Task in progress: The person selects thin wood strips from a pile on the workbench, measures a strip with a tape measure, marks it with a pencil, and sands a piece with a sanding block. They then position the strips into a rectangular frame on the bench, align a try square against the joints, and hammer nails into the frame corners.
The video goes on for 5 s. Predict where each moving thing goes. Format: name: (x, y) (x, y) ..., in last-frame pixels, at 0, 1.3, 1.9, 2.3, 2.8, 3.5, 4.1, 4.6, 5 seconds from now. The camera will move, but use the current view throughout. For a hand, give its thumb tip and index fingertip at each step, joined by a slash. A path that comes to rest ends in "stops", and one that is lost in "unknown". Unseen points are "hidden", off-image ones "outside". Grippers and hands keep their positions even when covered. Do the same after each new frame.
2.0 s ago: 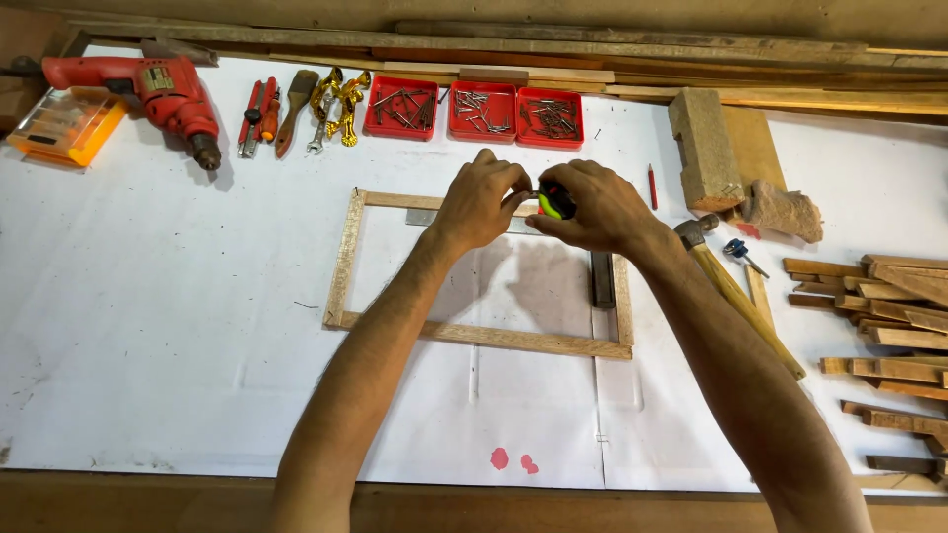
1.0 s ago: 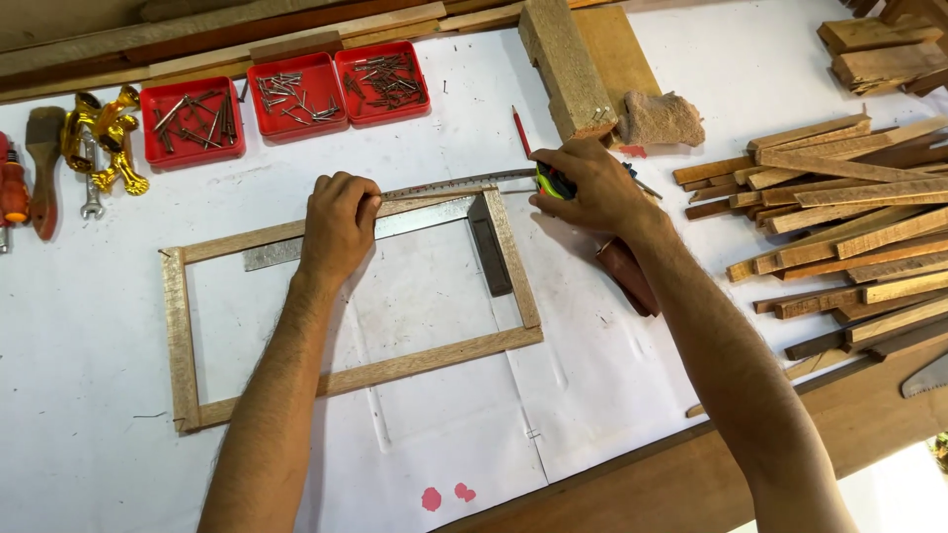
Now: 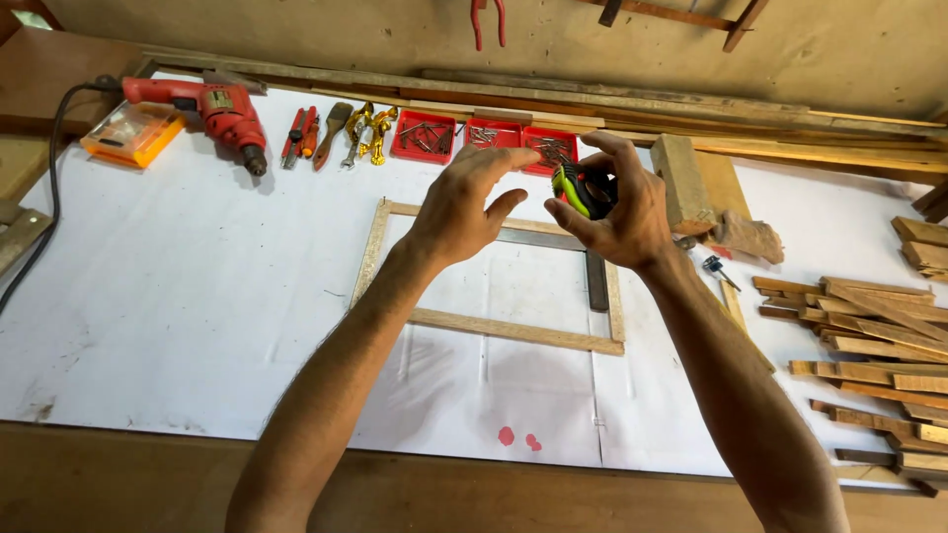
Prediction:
green and black tape measure: (581, 188) (760, 287) (748, 314) stops
rectangular wooden frame: (495, 277) (495, 277) (495, 277) (495, 277) (476, 265) stops
steel try square: (542, 240) (542, 240) (542, 240) (542, 240) (542, 240) (542, 240) (542, 240) (521, 236) (520, 238)
left hand: (526, 195)/(534, 154) (734, 285)/(749, 265) (656, 250)/(665, 229) (472, 233)/(459, 210) (373, 243)/(361, 223) (468, 259)/(460, 243) (584, 319)/(563, 308) (593, 321)/(567, 306) (604, 319)/(581, 295)
right hand: (551, 206)/(590, 135) (737, 300)/(758, 281) (674, 256)/(692, 252) (590, 257)/(613, 247) (596, 257)/(601, 241) (594, 257)/(601, 246) (593, 266)/(597, 254) stops

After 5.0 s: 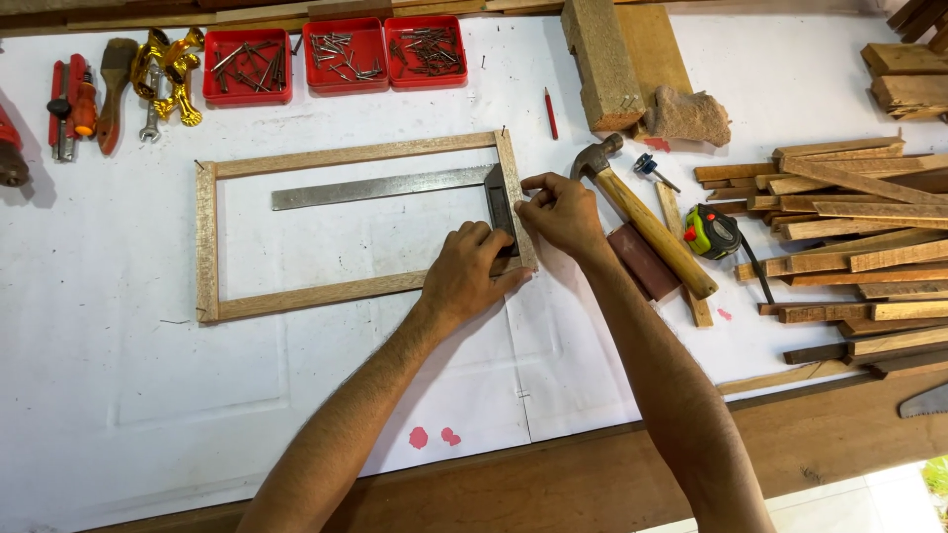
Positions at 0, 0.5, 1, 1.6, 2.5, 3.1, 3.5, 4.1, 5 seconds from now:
left hand: (534, 278)/(506, 248) (532, 277)/(504, 254) (533, 277)/(504, 254) (524, 281)/(502, 265) (425, 214)/(408, 188) (383, 85)/(375, 72) (393, 92)/(399, 82) (400, 91)/(400, 88) (447, 104)/(440, 97)
right hand: (519, 206)/(526, 189) (519, 206)/(528, 189) (517, 208)/(526, 189) (525, 239)/(529, 210) (521, 230)/(525, 210) (458, 83)/(465, 73) (448, 94)/(450, 86) (450, 83)/(453, 81) (476, 111)/(478, 119)

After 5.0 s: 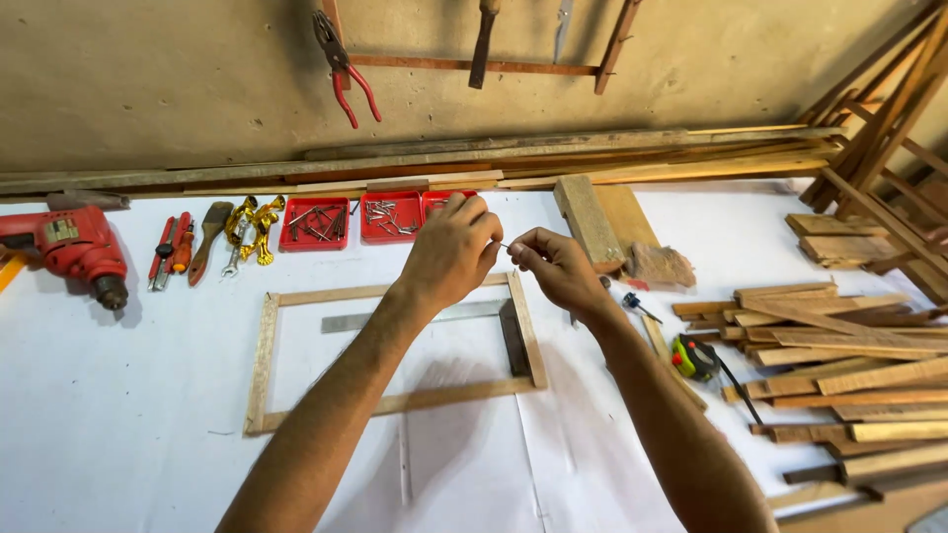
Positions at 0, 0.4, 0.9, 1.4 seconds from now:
wooden-handled claw hammer: (656, 357) (656, 357) (641, 339) (635, 326)
small metal nail: (504, 246) (600, 295) (621, 302) (549, 319)
left hand: (496, 247)/(491, 243) (605, 289)/(596, 288) (627, 302)/(625, 301) (553, 319)/(551, 315)
right hand: (514, 252)/(513, 257) (608, 306)/(597, 307) (632, 354)/(636, 333) (627, 333)/(641, 334)

